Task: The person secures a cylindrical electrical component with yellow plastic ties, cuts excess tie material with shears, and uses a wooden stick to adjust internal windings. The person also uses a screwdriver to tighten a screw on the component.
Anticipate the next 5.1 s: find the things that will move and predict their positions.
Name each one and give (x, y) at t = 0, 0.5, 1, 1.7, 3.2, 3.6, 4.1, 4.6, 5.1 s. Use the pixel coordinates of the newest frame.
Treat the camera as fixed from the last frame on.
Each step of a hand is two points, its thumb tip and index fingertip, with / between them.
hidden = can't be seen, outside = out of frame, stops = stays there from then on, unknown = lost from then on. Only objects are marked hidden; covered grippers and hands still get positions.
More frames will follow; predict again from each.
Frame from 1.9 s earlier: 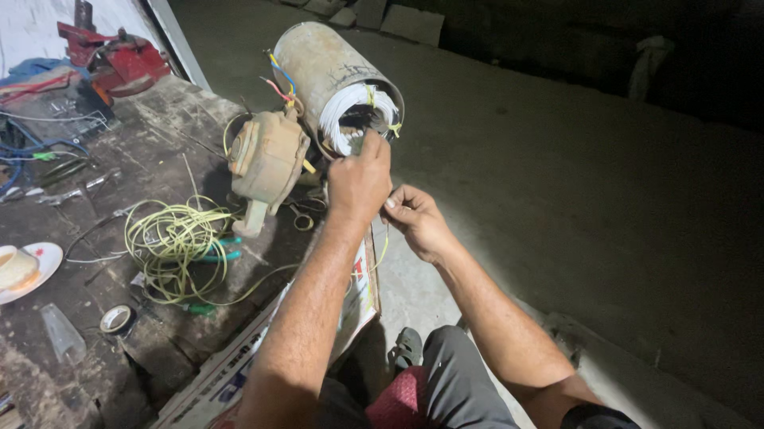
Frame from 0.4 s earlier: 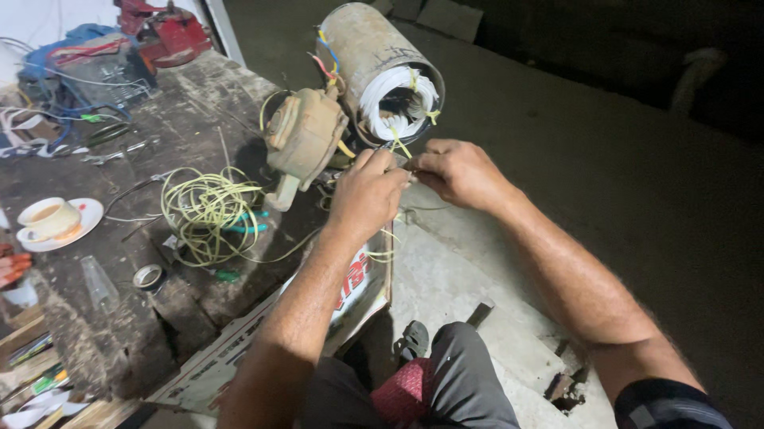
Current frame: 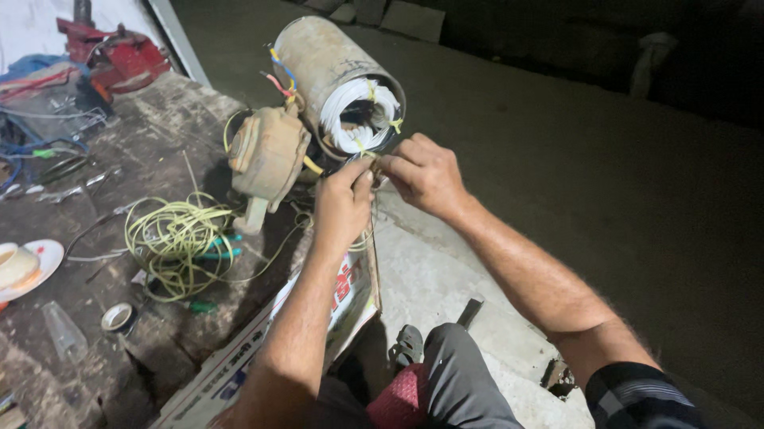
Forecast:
metal shears: (301, 214) (301, 214) (301, 214) (301, 214) (301, 210) (299, 209) (420, 288) (540, 233) (444, 213)
yellow plastic tie strip: (369, 162) (372, 154) (387, 155) (389, 149) (339, 188) (339, 188) (339, 188) (365, 174) (356, 198)
left hand: (369, 174)/(371, 159) (341, 178)/(336, 173) (394, 198)/(380, 217) (402, 188)/(385, 199) (345, 314)/(338, 309) (353, 296)/(342, 283) (377, 217)/(351, 186) (399, 178)/(385, 165) (362, 218)/(367, 221)
right hand: (389, 171)/(382, 162) (426, 127)/(435, 127) (465, 124)/(447, 136) (437, 118)/(438, 135) (320, 218)/(312, 208) (308, 230)/(312, 212) (457, 310)/(460, 290) (569, 296)/(533, 253) (489, 235)/(468, 226)

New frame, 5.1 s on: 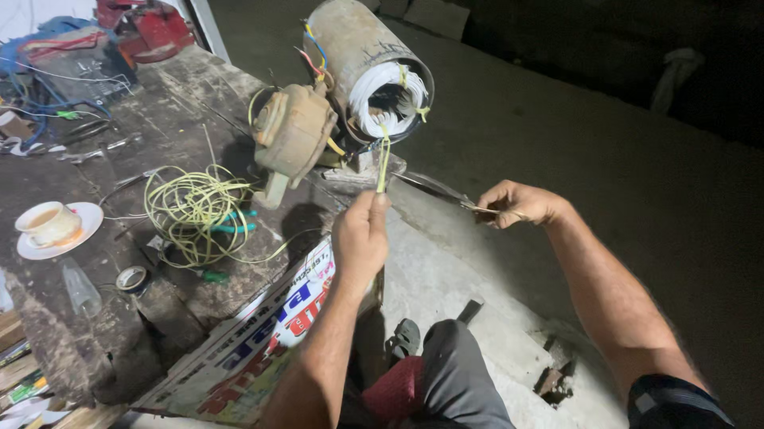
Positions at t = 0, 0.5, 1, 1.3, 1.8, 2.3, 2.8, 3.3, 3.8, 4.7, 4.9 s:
metal shears: (460, 201) (436, 166) (433, 178) (434, 179) (424, 233) (324, 199) (327, 208) stops
yellow plastic tie strip: (383, 170) (386, 168) (383, 172) (372, 174) (311, 243) (312, 253) (290, 268) (320, 297) stops
left hand: (382, 197)/(386, 202) (386, 203)/(384, 206) (372, 212)/(371, 218) (356, 209)/(356, 213) (307, 267)/(310, 271) (307, 263)/(306, 259) (281, 270)/(251, 249) (263, 182)/(227, 157) (292, 155)/(267, 93) (304, 158)/(263, 100) (305, 158)/(260, 100)
right hand: (500, 227)/(480, 218) (475, 183)/(455, 184) (469, 209)/(457, 199) (468, 207)/(460, 201) (443, 264)/(452, 254) (344, 207)/(345, 198) (404, 138)/(444, 105) (406, 105)/(421, 61) stops

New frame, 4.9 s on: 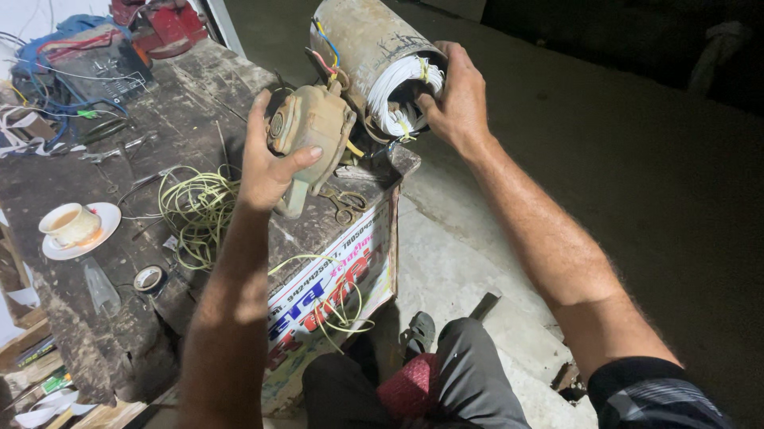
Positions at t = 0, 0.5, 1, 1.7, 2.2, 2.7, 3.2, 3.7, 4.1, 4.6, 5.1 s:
cylindrical motor stator with white windings: (382, 64) (380, 63) (377, 63) (383, 66) (383, 66) (383, 66) (383, 66) (392, 63) (391, 61) (410, 75) (394, 72)
metal motor end cover with wires: (310, 135) (311, 136) (313, 134) (320, 131) (328, 146) (321, 141) (355, 183) (389, 235) (400, 238) (398, 245) (399, 236)
left hand: (315, 153)/(269, 93) (320, 167)/(272, 89) (326, 162)/(292, 97) (281, 105)/(308, 106) (296, 110)/(311, 106) (285, 118)/(291, 94) (328, 184)/(313, 134) (443, 80)/(472, 40) (453, 67)/(472, 49) (415, 103)/(417, 63) (404, 92)/(446, 44)
right hand: (420, 94)/(437, 48) (421, 94)/(438, 48) (424, 94)/(438, 44) (332, 160)/(364, 139) (304, 177)/(344, 144) (308, 187)/(342, 141) (364, 214)/(385, 165) (389, 265)/(403, 227) (396, 269)/(408, 226) (401, 274)/(410, 231) (408, 264)/(412, 223)

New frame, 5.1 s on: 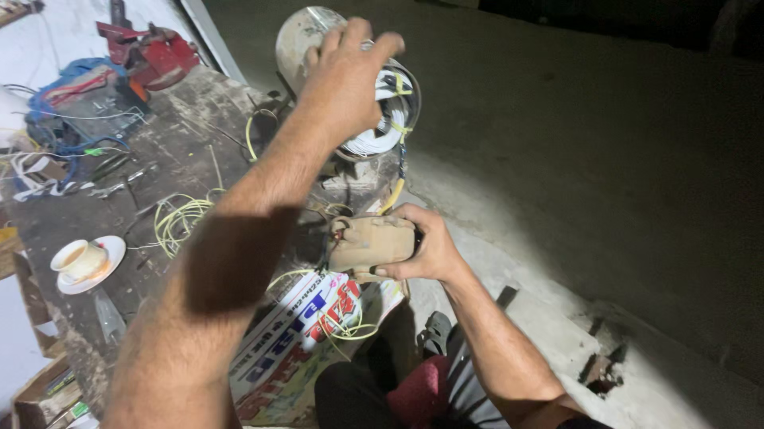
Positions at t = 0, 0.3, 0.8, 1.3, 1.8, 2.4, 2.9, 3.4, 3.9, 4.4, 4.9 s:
cylindrical motor stator with white windings: (347, 81) (355, 75) (347, 72) (326, 80) stops
metal motor end cover with wires: (370, 243) (377, 237) (375, 228) (327, 207) (312, 169) (290, 170) (293, 181) (291, 181) (284, 177) (272, 163) (273, 162)
left hand: (361, 99)/(393, 48) (372, 87)/(395, 54) (355, 98)/(352, 48) (254, 215)/(252, 189) (244, 158)/(251, 154) (257, 106)/(255, 118) (287, 119)/(283, 118) (247, 99)/(270, 116) (267, 186)/(253, 159) (265, 191)/(234, 143) (276, 183)/(240, 136)
right hand: (384, 270)/(386, 228) (389, 262)/(390, 221) (401, 246)/(400, 204) (355, 223)/(350, 175) (336, 202)/(337, 157) (305, 220)/(310, 188) (302, 226)/(303, 213) (302, 231)/(308, 201) (296, 232)/(305, 190) (368, 110)/(400, 43) (366, 116)/(382, 52)

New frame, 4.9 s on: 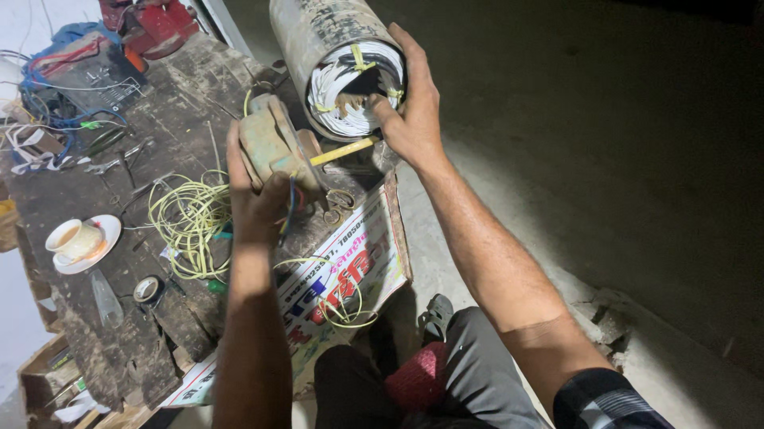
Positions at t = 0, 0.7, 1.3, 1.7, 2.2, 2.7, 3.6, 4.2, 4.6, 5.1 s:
cylindrical motor stator with white windings: (339, 62) (343, 58) (345, 57) (344, 58) (342, 55) (324, 106) stops
green-handled screwdriver: (215, 286) (215, 286) (215, 286) (215, 286) (215, 286) (215, 286) (215, 286) (225, 294) (170, 339) (371, 268)
left hand: (281, 174)/(244, 122) (270, 171)/(237, 125) (346, 172)/(348, 116) (346, 160)/(344, 117) (326, 126)/(345, 105) (244, 191)/(236, 187) (297, 300)/(290, 300) (239, 299)/(233, 277) (197, 309)/(182, 299) (374, 290)/(377, 284)
right hand: (378, 101)/(397, 28) (400, 123)/(421, 66) (372, 145)/(381, 107) (370, 138)/(382, 100) (370, 138)/(384, 100) (436, 163)/(449, 148) (374, 301)/(377, 302) (475, 380)/(473, 382) (401, 353)/(403, 351) (399, 253)/(377, 255)

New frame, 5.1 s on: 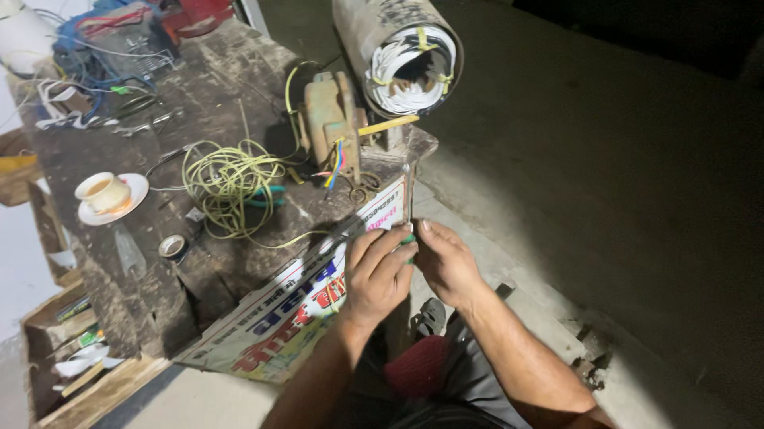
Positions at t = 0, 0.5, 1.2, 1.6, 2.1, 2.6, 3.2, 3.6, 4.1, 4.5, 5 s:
green-handled screwdriver: (409, 229) (451, 171) (445, 159) (444, 159) (431, 155) (421, 146) (416, 150) (431, 136) (419, 147) stops
left hand: (405, 253)/(411, 245) (410, 223)/(408, 209) (390, 120)/(391, 89) (385, 112)/(410, 49) (375, 110)/(403, 86) (377, 114)/(399, 93) (380, 113)/(396, 96) (377, 115)/(396, 94) (377, 103)/(396, 90) (376, 111)/(395, 93) (374, 105)/(394, 91)
right hand: (426, 226)/(404, 228) (440, 188)/(457, 191) (445, 169)/(448, 157) (441, 164)/(447, 157) (434, 166)/(438, 155) (420, 147)/(409, 153) (411, 161)/(402, 173) (427, 145)/(423, 151) (414, 156)/(412, 172) (422, 158)/(425, 156) (413, 149)/(413, 155)

